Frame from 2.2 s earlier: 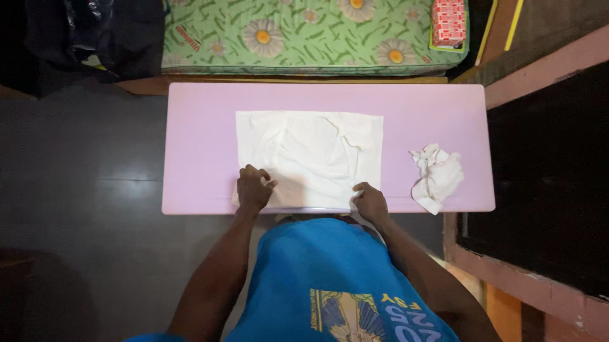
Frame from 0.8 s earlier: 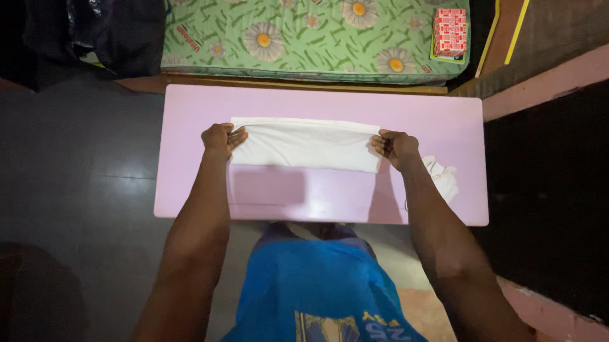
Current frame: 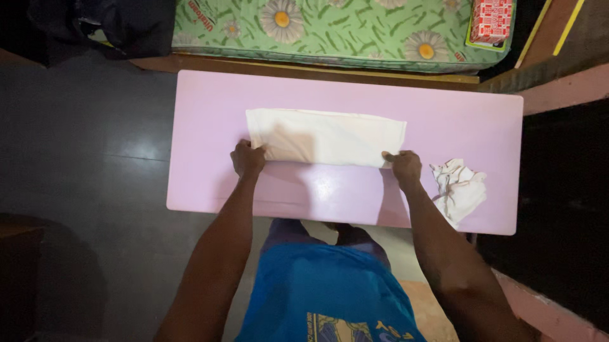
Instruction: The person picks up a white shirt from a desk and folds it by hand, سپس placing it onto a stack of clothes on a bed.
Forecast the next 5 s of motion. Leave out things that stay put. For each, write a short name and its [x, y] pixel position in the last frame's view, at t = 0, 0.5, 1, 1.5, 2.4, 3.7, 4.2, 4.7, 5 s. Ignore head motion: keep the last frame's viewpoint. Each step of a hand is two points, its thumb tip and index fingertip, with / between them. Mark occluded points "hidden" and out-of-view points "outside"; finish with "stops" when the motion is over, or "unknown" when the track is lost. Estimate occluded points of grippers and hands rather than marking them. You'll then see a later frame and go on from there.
white shirt: [326, 138] [320, 158] [280, 151] [283, 152] [287, 158] [0, 300] outside outside outside
left hand: [265, 147]/[249, 146] [244, 171]/[237, 168] [237, 167]/[263, 162] [253, 171]/[256, 174] [274, 176]/[281, 158] outside outside outside outside
right hand: [386, 155]/[396, 161] [385, 174]/[392, 174] [268, 183]/[270, 166] [313, 178]/[325, 178] [322, 188]/[324, 190] [16, 264]/outside outside outside outside

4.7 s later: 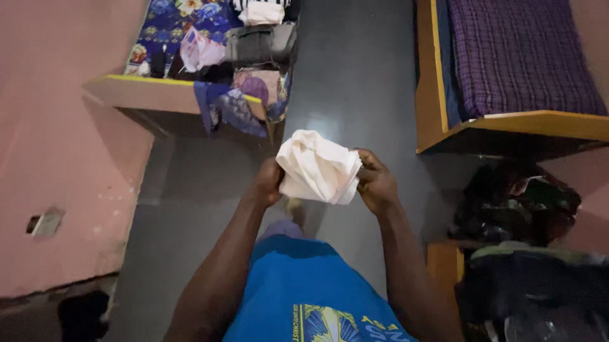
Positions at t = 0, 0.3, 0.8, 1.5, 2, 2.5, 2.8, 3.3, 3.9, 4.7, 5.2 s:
white shirt: [319, 168] [337, 86] outside outside outside outside outside [258, 5] [258, 5] hidden hidden
left hand: [291, 156]/[305, 153] [302, 63]/[323, 65] outside outside outside outside outside outside [322, 28]/[320, 25] [401, 120]/[397, 120] [402, 228]/[396, 217]
right hand: [355, 173]/[349, 153] [370, 85]/[372, 81] outside outside outside outside outside outside outside/[288, 13] [357, 101]/[344, 130] [334, 215]/[327, 229]

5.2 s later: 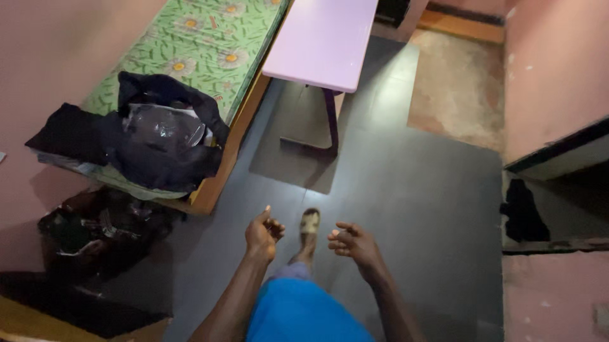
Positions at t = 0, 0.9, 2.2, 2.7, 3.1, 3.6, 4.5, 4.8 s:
left hand: [267, 207]/[269, 219] [343, 61]/[344, 64] outside outside outside outside outside outside
right hand: [338, 230]/[340, 221] [407, 54]/[400, 61] outside outside outside outside outside outside

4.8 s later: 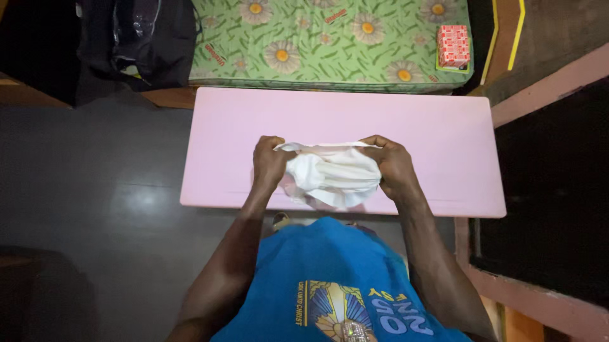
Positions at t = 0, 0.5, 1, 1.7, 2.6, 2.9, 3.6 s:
white undershorts: [332, 175] [330, 162] [353, 167] [360, 144] [353, 173] [363, 164] [365, 159]
left hand: [298, 154]/[294, 148] [326, 132]/[327, 141] [418, 212]/[423, 196] [401, 192]/[400, 183] [336, 139]/[337, 142] [301, 136]/[307, 135] [276, 166]/[285, 169]
right hand: [360, 147]/[357, 147] [387, 141]/[391, 136] [344, 155]/[334, 149] [370, 111]/[352, 103] [380, 137]/[347, 141] [408, 135]/[377, 129] [416, 143]/[400, 136]

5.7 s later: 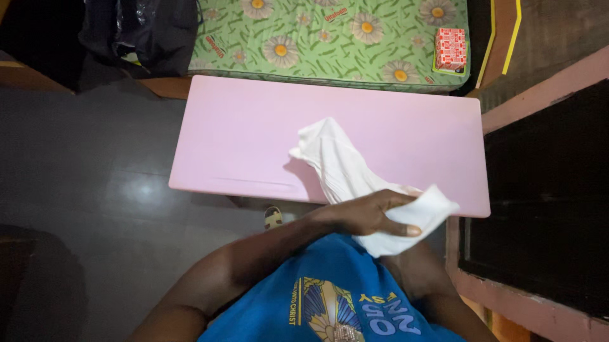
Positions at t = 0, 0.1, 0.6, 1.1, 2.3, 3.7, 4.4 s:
white undershorts: [354, 179] [349, 172] [355, 181] [356, 173] [345, 166] [364, 175] [365, 179]
left hand: [416, 230]/[425, 214] [400, 215]/[409, 200] [348, 171]/[350, 185] [341, 185]/[340, 185] [276, 114]/[283, 120] [311, 131]/[306, 131] [313, 142]/[307, 137]
right hand: [360, 158]/[353, 147] [337, 135]/[311, 126] [337, 140]/[339, 142] [316, 125]/[316, 119] [303, 139]/[310, 117] [325, 143]/[322, 133] [329, 144]/[329, 138]

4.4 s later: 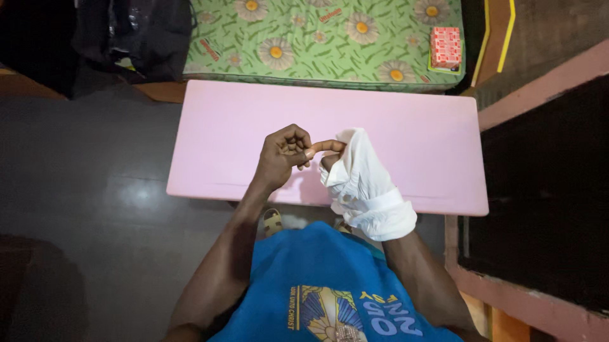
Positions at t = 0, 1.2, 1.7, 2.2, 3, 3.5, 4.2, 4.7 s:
white undershorts: [367, 188] [360, 168] [317, 160] [353, 76] [310, 141] [311, 141] [298, 151] [296, 153]
left hand: [313, 149]/[308, 145] [355, 197]/[348, 188] [251, 115]/[253, 111] [211, 29]/[218, 23] [247, 167]/[248, 161] [273, 165]/[267, 163] [240, 187]/[238, 179] [249, 162]/[249, 160]
right hand: [330, 153]/[330, 147] [347, 114]/[343, 130] [389, 143]/[380, 145] [528, 53]/[505, 56] [391, 179]/[395, 180] [393, 170]/[393, 175] [385, 192]/[380, 192] [360, 179]/[368, 176]

